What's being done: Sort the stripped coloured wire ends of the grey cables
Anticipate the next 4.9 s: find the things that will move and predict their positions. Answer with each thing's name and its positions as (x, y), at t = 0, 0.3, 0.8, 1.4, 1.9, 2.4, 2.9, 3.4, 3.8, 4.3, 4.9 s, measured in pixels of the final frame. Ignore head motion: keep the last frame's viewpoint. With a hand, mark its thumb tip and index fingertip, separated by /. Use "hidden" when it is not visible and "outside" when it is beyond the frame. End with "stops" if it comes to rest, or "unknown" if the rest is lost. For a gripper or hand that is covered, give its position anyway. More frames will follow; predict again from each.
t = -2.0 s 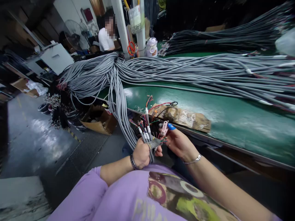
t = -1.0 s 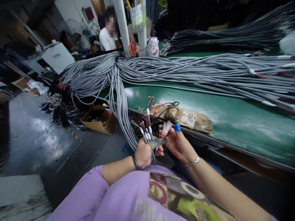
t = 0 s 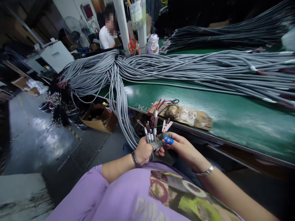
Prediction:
left hand: (166, 141)/(162, 147) (164, 139)/(161, 145) (167, 138)/(163, 140) (169, 137)/(165, 141) (165, 136)/(160, 139) (164, 134)/(160, 138) (166, 134)/(161, 140) (168, 145)/(164, 149) (165, 143)/(160, 146) (168, 137)/(163, 141) (164, 140)/(159, 143)
right hand: (164, 139)/(162, 140) (160, 138)/(164, 142) (171, 119)/(162, 127) (174, 118)/(164, 127) (172, 119)/(164, 127) (174, 120)/(160, 127) (173, 118)/(162, 125) (162, 140)/(161, 143) (169, 131)/(169, 134) (170, 119)/(162, 124) (177, 130)/(166, 135)

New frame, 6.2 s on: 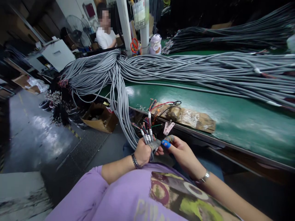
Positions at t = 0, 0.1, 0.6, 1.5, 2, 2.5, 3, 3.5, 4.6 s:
bunch of grey cables with stripped coloured ends: (147, 138) (150, 139) (148, 139) (145, 139) (146, 139) (152, 133) (152, 135) (151, 134) (155, 140)
left hand: (162, 140)/(158, 145) (165, 143)/(161, 149) (162, 144)/(159, 148) (160, 140)/(158, 147) (160, 141)/(157, 147) (168, 136)/(164, 141) (169, 140)/(163, 143) (167, 136)/(163, 141) (168, 145)/(165, 150)
right hand: (163, 142)/(166, 146) (163, 142)/(166, 146) (170, 140)/(168, 141) (162, 142)/(164, 145) (166, 138)/(171, 142) (173, 120)/(165, 130) (177, 120)/(165, 128) (173, 121)/(161, 129) (163, 141)/(163, 144)

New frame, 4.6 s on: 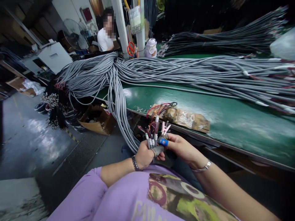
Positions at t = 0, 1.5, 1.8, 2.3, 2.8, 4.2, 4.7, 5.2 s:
bunch of grey cables with stripped coloured ends: (152, 141) (149, 134) (150, 133) (148, 137) (149, 134) (147, 134) (146, 137) (148, 140)
left hand: (165, 145)/(162, 151) (164, 138)/(159, 142) (165, 137)/(161, 141) (164, 141)/(161, 145) (165, 137)/(162, 143) (163, 136)/(159, 140) (161, 138)/(159, 143) (162, 145)/(161, 145)
right hand: (160, 142)/(160, 145) (169, 125)/(165, 134) (171, 122)/(160, 130) (171, 122)/(162, 129) (171, 122)/(157, 128) (170, 123)/(162, 129) (176, 125)/(162, 131) (163, 140)/(163, 145)

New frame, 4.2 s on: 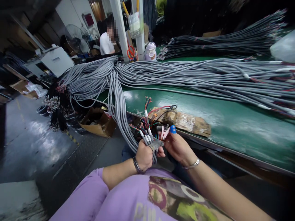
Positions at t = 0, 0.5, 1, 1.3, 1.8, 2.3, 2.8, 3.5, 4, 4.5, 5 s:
bunch of grey cables with stripped coloured ends: (147, 138) (146, 141) (147, 144) (144, 142) (147, 140) (147, 140) (142, 142) (146, 142) (152, 149) (124, 146) (125, 145)
left hand: (163, 140)/(159, 144) (161, 142)/(159, 147) (162, 149)/(161, 150) (160, 150)/(158, 149) (162, 144)/(161, 145) (163, 144)/(160, 145) (158, 148)/(157, 148) (160, 145)/(160, 146) (169, 166)/(165, 150) (134, 149)/(141, 146) (137, 150)/(142, 148)
right hand: (170, 126)/(162, 133) (176, 129)/(162, 134) (163, 144)/(163, 149) (168, 135)/(164, 139) (169, 125)/(159, 134) (170, 124)/(159, 133) (173, 132)/(164, 138) (175, 145)/(169, 143) (156, 153)/(159, 151) (164, 154)/(163, 150) (151, 160)/(153, 159)

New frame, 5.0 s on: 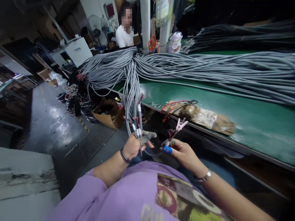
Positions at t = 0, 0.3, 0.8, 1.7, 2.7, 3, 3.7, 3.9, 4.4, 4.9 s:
bunch of grey cables with stripped coloured ends: (138, 132) (159, 134) (158, 135) (163, 138) (158, 136) (156, 133) (160, 136) (160, 131) (167, 126) (166, 128)
left hand: (151, 136)/(154, 137) (177, 140)/(174, 141) (174, 139)/(166, 144) (178, 149)/(171, 145) (171, 140)/(168, 147) (170, 137)/(165, 143) (176, 141)/(168, 148) (175, 137)/(168, 142) (181, 134)/(177, 134) (180, 136)/(174, 139)
right hand: (163, 149)/(164, 150) (167, 146)/(170, 148) (173, 140)/(171, 140) (169, 140)/(172, 143) (171, 138)/(173, 143) (173, 139)/(175, 146) (178, 135)/(179, 138) (190, 127)/(184, 132) (187, 115)/(176, 124) (190, 117)/(178, 125)

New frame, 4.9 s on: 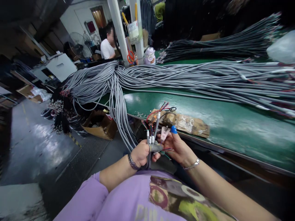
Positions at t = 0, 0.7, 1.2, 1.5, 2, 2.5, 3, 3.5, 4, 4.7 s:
bunch of grey cables with stripped coloured ends: (151, 139) (148, 140) (148, 143) (149, 147) (151, 149) (153, 150) (144, 144) (148, 148) stops
left hand: (164, 146)/(161, 148) (162, 142)/(158, 147) (162, 144)/(158, 149) (162, 150)/(159, 155) (166, 154)/(162, 159) (168, 157)/(163, 161) (156, 145)/(155, 151) (161, 155)/(160, 160) (161, 151)/(158, 155) (162, 152)/(159, 159)
right hand: (170, 125)/(162, 133) (169, 126)/(160, 132) (172, 126)/(162, 132) (168, 142)/(162, 147) (164, 144)/(163, 150) (157, 148)/(162, 153) (158, 145)/(162, 150) (157, 147)/(161, 152) (157, 150)/(161, 152) (155, 149)/(157, 150)

